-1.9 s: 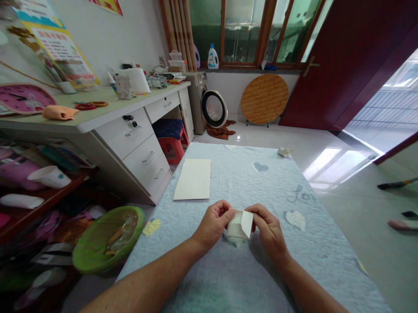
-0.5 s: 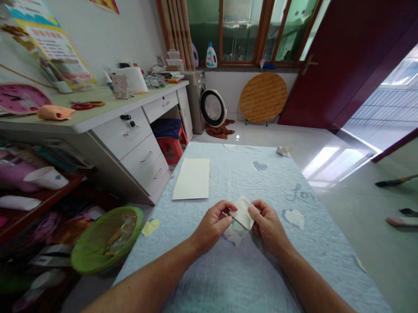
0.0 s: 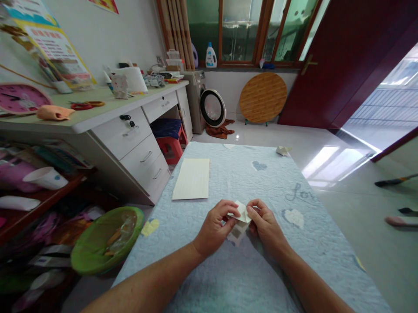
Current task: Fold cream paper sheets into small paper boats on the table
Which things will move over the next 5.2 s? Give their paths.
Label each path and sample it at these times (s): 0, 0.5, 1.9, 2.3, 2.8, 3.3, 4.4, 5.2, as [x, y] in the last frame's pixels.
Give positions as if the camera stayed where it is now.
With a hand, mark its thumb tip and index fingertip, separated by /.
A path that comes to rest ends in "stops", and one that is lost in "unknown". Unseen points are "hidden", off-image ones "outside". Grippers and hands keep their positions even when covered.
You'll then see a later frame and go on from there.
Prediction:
folded cream paper: [240, 216] [237, 211] [241, 215] [242, 215] [243, 219] [241, 218] [241, 221] [243, 230]
left hand: [236, 220]/[240, 218] [239, 215]/[236, 211] [240, 216]/[239, 215] [238, 226]/[238, 206] [238, 216]/[234, 219] [239, 217]/[234, 219] [237, 219]/[235, 207] [242, 223]/[232, 230]
right hand: [247, 206]/[247, 211] [245, 216]/[241, 216] [243, 217]/[242, 209] [248, 210]/[248, 217] [250, 207]/[247, 205] [245, 211]/[246, 218] [245, 211]/[243, 215] [243, 213]/[247, 222]

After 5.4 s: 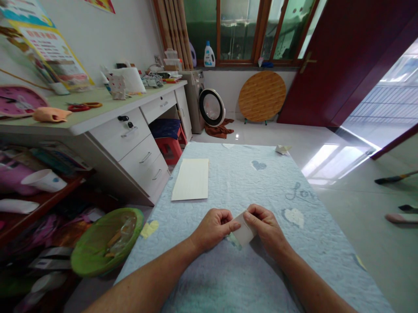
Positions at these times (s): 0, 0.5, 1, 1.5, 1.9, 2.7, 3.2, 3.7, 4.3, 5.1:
folded cream paper: [242, 230] [239, 233] [233, 230] [236, 208] [240, 217] [238, 221] [236, 220] [241, 219] [243, 220] [245, 220]
left hand: [241, 224]/[231, 231] [242, 221]/[234, 221] [236, 210]/[230, 219] [230, 204]/[225, 209] [236, 220]/[231, 206] [235, 230]/[238, 227] [231, 231]/[238, 223] [235, 235]/[241, 226] [234, 236]/[243, 227] [244, 235]/[241, 226]
right hand: [244, 213]/[248, 223] [241, 215]/[245, 225] [239, 218]/[245, 227] [240, 217]/[241, 218] [245, 211]/[247, 206] [243, 215]/[237, 215] [242, 219]/[236, 212] [249, 215]/[245, 201] [254, 205]/[251, 199] [253, 226]/[249, 221]

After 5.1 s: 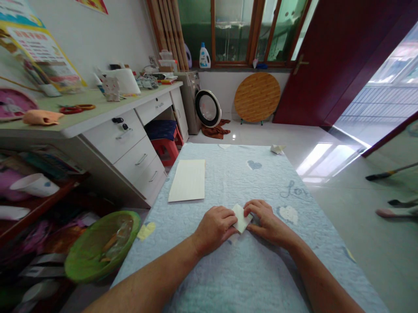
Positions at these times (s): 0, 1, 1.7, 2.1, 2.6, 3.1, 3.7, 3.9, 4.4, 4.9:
left hand: [240, 233]/[237, 225] [228, 223]/[228, 223] [230, 220]/[230, 223] [228, 220]/[227, 223] [227, 217]/[226, 221] [226, 216]/[224, 219] [222, 215]/[221, 219] [225, 220]/[228, 220] [237, 239]/[244, 227] [236, 241]/[243, 229]
right hand: [249, 224]/[245, 219] [247, 220]/[247, 225] [242, 222]/[239, 222] [238, 220]/[241, 228] [241, 217]/[242, 221] [242, 215]/[243, 220] [242, 214]/[245, 219] [241, 214]/[245, 220] [245, 216]/[247, 221] [251, 216]/[252, 219]

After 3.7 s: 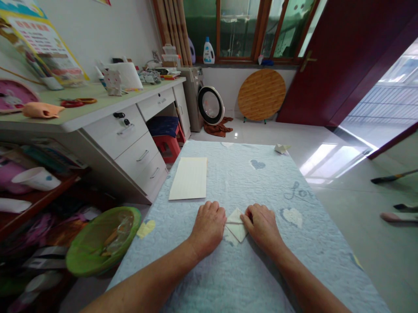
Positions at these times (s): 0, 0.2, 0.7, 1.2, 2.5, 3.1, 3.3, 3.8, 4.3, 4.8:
folded cream paper: [236, 224] [236, 224] [237, 218] [240, 220] [239, 224] [239, 220] [240, 215] [240, 217] [238, 221] [236, 218]
left hand: [224, 215]/[223, 219] [227, 220]/[229, 220] [239, 240]/[246, 228] [238, 242]/[245, 230] [225, 238]/[230, 235] [233, 222]/[236, 214] [234, 215]/[232, 216] [233, 220]/[236, 220] [228, 227]/[228, 231] [228, 219]/[228, 222]
right hand: [243, 215]/[246, 220] [243, 214]/[247, 220] [247, 216]/[249, 221] [253, 217]/[254, 220] [254, 214]/[248, 213] [245, 220]/[245, 221] [243, 220]/[244, 214] [244, 218]/[244, 223] [251, 225]/[245, 225] [246, 218]/[246, 223]

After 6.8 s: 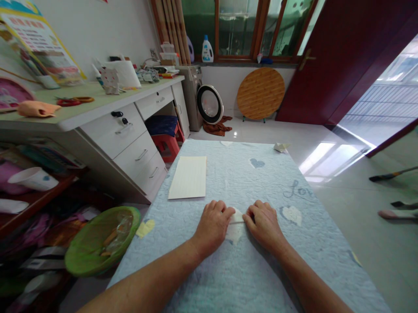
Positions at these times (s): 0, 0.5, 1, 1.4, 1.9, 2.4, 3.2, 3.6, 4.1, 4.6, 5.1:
left hand: [229, 218]/[233, 216] [233, 234]/[238, 224] [233, 237]/[238, 222] [234, 237]/[239, 223] [230, 237]/[230, 227] [219, 239]/[227, 223] [221, 240]/[229, 224] [222, 240]/[228, 224] [221, 241]/[225, 225] [221, 241]/[225, 225] [225, 237]/[223, 230]
right hand: [245, 214]/[248, 220] [246, 214]/[248, 220] [247, 213]/[250, 220] [248, 215]/[244, 218] [239, 218]/[237, 221] [235, 217]/[236, 220] [232, 218]/[235, 219] [232, 217]/[234, 219] [243, 216]/[241, 209] [253, 213]/[247, 209] [243, 221]/[238, 212]

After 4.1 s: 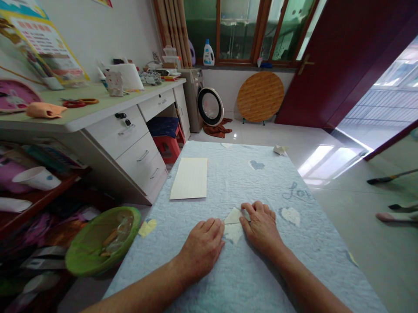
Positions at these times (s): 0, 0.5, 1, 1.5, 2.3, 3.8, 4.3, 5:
folded cream paper: [234, 217] [236, 216] [236, 215] [240, 217] [240, 211] [237, 216] [237, 220] [238, 223]
left hand: [222, 240]/[226, 226] [221, 240]/[225, 226] [225, 237]/[224, 230] [241, 226]/[243, 218] [244, 218]/[240, 205] [243, 216]/[240, 217] [245, 226]/[240, 228] [239, 214]/[236, 227]
right hand: [243, 216]/[241, 210] [253, 213]/[247, 210] [243, 222]/[238, 212] [245, 219]/[244, 215] [246, 217]/[247, 214] [243, 211]/[247, 220] [244, 211]/[246, 222] [240, 212]/[244, 221]

